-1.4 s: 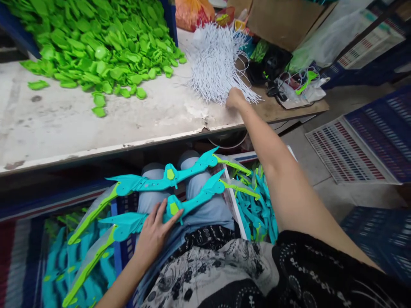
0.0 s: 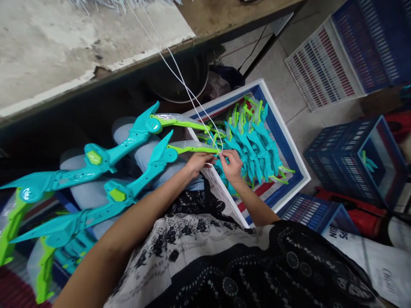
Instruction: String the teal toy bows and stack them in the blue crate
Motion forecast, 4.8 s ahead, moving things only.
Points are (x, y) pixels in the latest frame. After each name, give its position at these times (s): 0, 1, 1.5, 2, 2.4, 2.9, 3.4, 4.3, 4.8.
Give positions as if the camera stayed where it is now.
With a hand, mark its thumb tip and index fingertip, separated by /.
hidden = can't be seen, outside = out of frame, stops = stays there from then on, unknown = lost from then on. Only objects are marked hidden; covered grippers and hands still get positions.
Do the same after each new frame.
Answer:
teal and green toy bow: (118, 194) (119, 194) (124, 191) (120, 194) (126, 205) (129, 203) stops
teal and green toy bow: (94, 157) (94, 157) (94, 157) (94, 157) (94, 157) (93, 159) (94, 159) (95, 162) (106, 158)
white bowstring: (189, 94) (185, 98) (179, 185) (157, 208) stops
white bowstring: (179, 71) (181, 77) (175, 78) (173, 77) (175, 71) (172, 76) (172, 75) (128, 174) (82, 202)
right hand: (221, 155)/(220, 157) (223, 154)/(224, 156) (226, 152)/(229, 154) (224, 142)/(226, 139) (217, 129)/(220, 128) (208, 131)/(208, 133) (204, 133)/(206, 129) (160, 135)/(157, 126) (75, 183)/(42, 179)

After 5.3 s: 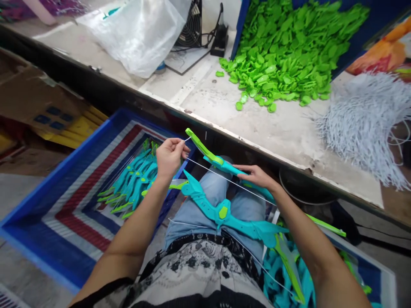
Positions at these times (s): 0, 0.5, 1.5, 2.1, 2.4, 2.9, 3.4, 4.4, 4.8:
teal and green toy bow: (247, 181) (246, 179) (242, 179) (235, 182) (246, 189) stops
white bowstring: (238, 186) (233, 182) (224, 178) (209, 186) (214, 206) (229, 227) (246, 244) (227, 213) (187, 220)
left hand: (185, 141)/(184, 144) (185, 137)/(185, 139) (189, 139)/(187, 136) (188, 148)/(191, 146) (180, 134)/(182, 138) (177, 139)/(179, 141) (177, 143)/(175, 146) (185, 155)/(186, 154) (158, 192)/(160, 192)
right hand: (237, 175)/(231, 166) (237, 175)/(232, 166) (196, 137)/(194, 133) (220, 91)/(220, 94) (178, 145)/(177, 149) (181, 137)/(178, 137) (177, 142)/(172, 140) (187, 154)/(185, 157) (184, 159)/(182, 161)

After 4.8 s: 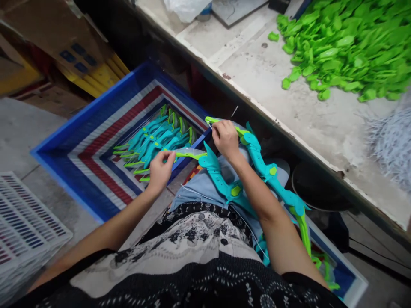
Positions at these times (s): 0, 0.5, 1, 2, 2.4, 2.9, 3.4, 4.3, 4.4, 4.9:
teal and green toy bow: (235, 191) (228, 195) (240, 215) (236, 214) (234, 215) (232, 208) (233, 212) (238, 214) (239, 214) (234, 214)
white bowstring: hidden (206, 196) (206, 211) (210, 205) (210, 202) (211, 108) (222, 204) (224, 201) (226, 202) (213, 201)
left hand: (179, 155)/(180, 156) (186, 176)/(186, 178) (181, 146)/(179, 148) (185, 137)/(182, 132) (184, 136)/(183, 134) (191, 140)/(196, 139) (178, 115)/(175, 115) (184, 123)/(186, 123) (189, 126)/(190, 124) (191, 131)/(193, 132)
right hand: (211, 129)/(208, 131) (184, 160)/(181, 148) (198, 164)/(196, 153) (195, 165)/(194, 154) (187, 135)/(186, 136) (231, 84)/(230, 91) (183, 129)/(181, 132) (186, 120)/(181, 121) (189, 121)/(185, 124) (195, 130)/(192, 135)

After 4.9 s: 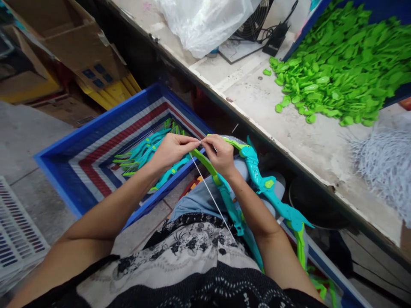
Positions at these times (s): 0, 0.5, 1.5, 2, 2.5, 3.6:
teal and green toy bow: (237, 222) (241, 219) (260, 199) (231, 189) (123, 149) (142, 144)
teal and green toy bow: (268, 184) (269, 183) (258, 187) (233, 180) (131, 147) (149, 143)
white bowstring: (217, 208) (216, 212) (260, 167) (242, 161) (109, 144) (138, 138)
white bowstring: (232, 186) (232, 186) (276, 164) (248, 155) (104, 132) (136, 131)
left hand: (200, 143)/(201, 144) (177, 155)/(179, 151) (250, 179)/(259, 171) (218, 175)/(229, 168) (124, 157)/(121, 152) (142, 149)/(137, 148)
right hand: (204, 143)/(201, 146) (232, 157)/(233, 153) (266, 182)/(265, 183) (264, 165)/(261, 167) (191, 120)/(191, 113) (190, 118)/(192, 108)

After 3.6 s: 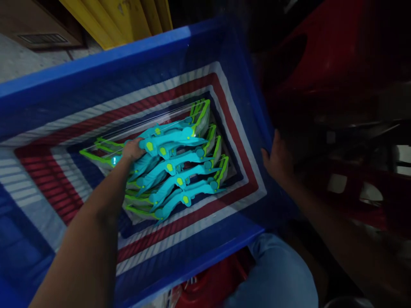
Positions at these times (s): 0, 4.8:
right hand: (262, 149)/(275, 130) outside

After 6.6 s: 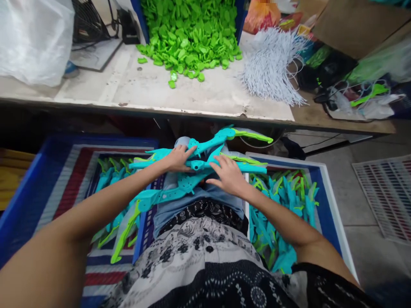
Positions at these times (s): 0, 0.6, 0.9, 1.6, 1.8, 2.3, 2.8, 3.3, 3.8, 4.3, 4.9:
teal and green toy bow: (193, 149) (197, 148) (204, 144) (205, 152) (205, 152) (208, 154) stops
teal and green toy bow: (189, 178) (188, 202) (189, 202) (188, 198) stops
small green plastic cap: hidden hidden hidden (202, 78) (205, 86) (212, 151) (218, 118) (211, 97) stops
small green plastic cap: (172, 84) (172, 84) (172, 84) (172, 84) (172, 84) (172, 84) (172, 84) (172, 84) (191, 96) (192, 109) (207, 154)
left hand: (191, 170)/(196, 147) (191, 156)/(194, 143) (199, 150)/(199, 148) (201, 147)/(201, 150) (202, 147)/(202, 150) (206, 147)/(208, 143) (209, 149)/(209, 148) (206, 148)/(207, 146) (205, 149)/(207, 147) (206, 148)/(204, 152) (208, 147)/(207, 153)
right hand: (208, 180)/(210, 166) (204, 208)/(190, 187) (205, 209)/(192, 186) (200, 79)/(199, 76) (203, 88)/(203, 85) (212, 156)/(210, 152) (217, 120)/(213, 114) (172, 87)/(175, 86) (189, 95)/(190, 95) (193, 115)/(191, 109) (209, 158)/(205, 156)

